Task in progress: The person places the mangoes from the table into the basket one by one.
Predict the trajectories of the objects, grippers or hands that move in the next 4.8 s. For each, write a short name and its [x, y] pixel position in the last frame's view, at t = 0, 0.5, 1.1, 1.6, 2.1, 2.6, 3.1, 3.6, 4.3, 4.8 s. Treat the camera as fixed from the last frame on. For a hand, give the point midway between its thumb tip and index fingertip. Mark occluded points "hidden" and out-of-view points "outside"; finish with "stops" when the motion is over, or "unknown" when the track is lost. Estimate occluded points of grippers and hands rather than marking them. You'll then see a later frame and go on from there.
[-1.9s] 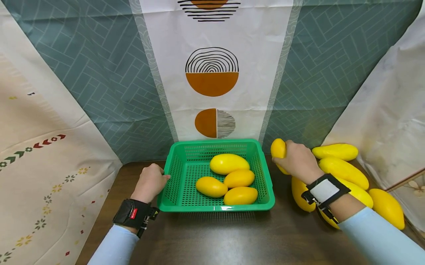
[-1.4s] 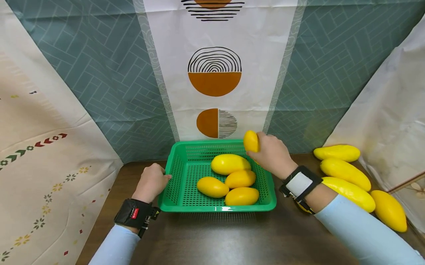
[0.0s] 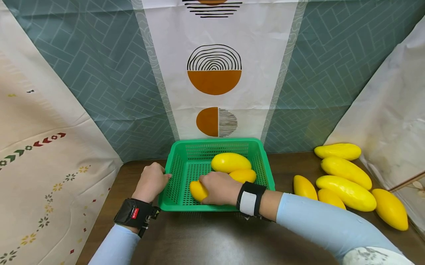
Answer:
small orange-yellow mango: [305, 188] [305, 188] [305, 188] [305, 188] [305, 188] [305, 188] [310, 198] [305, 194] [297, 186] [289, 155]
right hand: [200, 196] [196, 196] [198, 200] [206, 190] [243, 163] [282, 163] [296, 182] [296, 192] [288, 184] [283, 155]

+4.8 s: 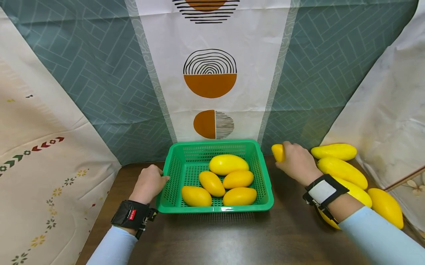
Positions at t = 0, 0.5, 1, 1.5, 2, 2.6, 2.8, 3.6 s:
small orange-yellow mango: [282, 157] [249, 144] [210, 150] [186, 161] [183, 173] [181, 177] [181, 177] [188, 176]
right hand: [279, 156] [244, 143] [206, 150] [183, 160] [179, 172] [180, 179] [181, 180] [211, 158]

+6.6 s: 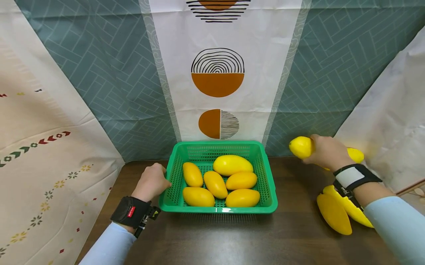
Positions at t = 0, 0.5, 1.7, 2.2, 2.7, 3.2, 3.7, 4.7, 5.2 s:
large yellow mango: [313, 151] [269, 140] [204, 153] [200, 157] [198, 156] stops
long bright yellow mango: [354, 155] [354, 155] [354, 155] [354, 155] [354, 155] [354, 155] [354, 155] [354, 155] [340, 153]
right hand: [305, 152] [263, 142] [198, 154] [190, 157] [187, 155] [187, 156] [205, 148] [304, 151] [332, 159]

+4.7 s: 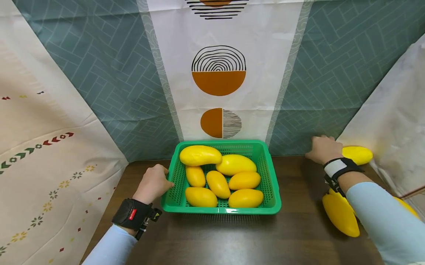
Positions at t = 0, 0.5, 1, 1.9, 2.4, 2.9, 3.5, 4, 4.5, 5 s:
long bright yellow mango: [353, 155] [347, 154] [346, 154] [339, 160] [310, 152] [278, 141] [219, 156] [200, 173] stops
right hand: [309, 150] [338, 158] [341, 157] [334, 163] [306, 155] [274, 141] [215, 158] [195, 174] [188, 177] [188, 177]

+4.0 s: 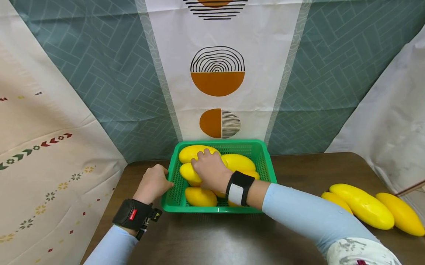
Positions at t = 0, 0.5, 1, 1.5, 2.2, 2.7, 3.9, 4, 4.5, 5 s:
tapered orange-yellow mango: [337, 202] [337, 202] [337, 202] [337, 202] [337, 202] [337, 202] [339, 218] [339, 218] [334, 212] [319, 201]
right hand: [194, 174] [187, 177] [187, 177] [190, 178] [229, 161] [278, 158] [323, 204] [323, 206] [324, 206] [309, 198]

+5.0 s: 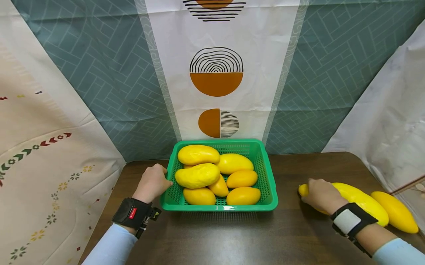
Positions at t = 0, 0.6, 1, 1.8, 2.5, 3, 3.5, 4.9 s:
tapered orange-yellow mango: [315, 198] [302, 187] [291, 166] [247, 148] [241, 152] stops
right hand: [306, 195] [291, 183] [280, 162] [237, 147] [231, 154] [231, 154] [233, 149] [301, 160]

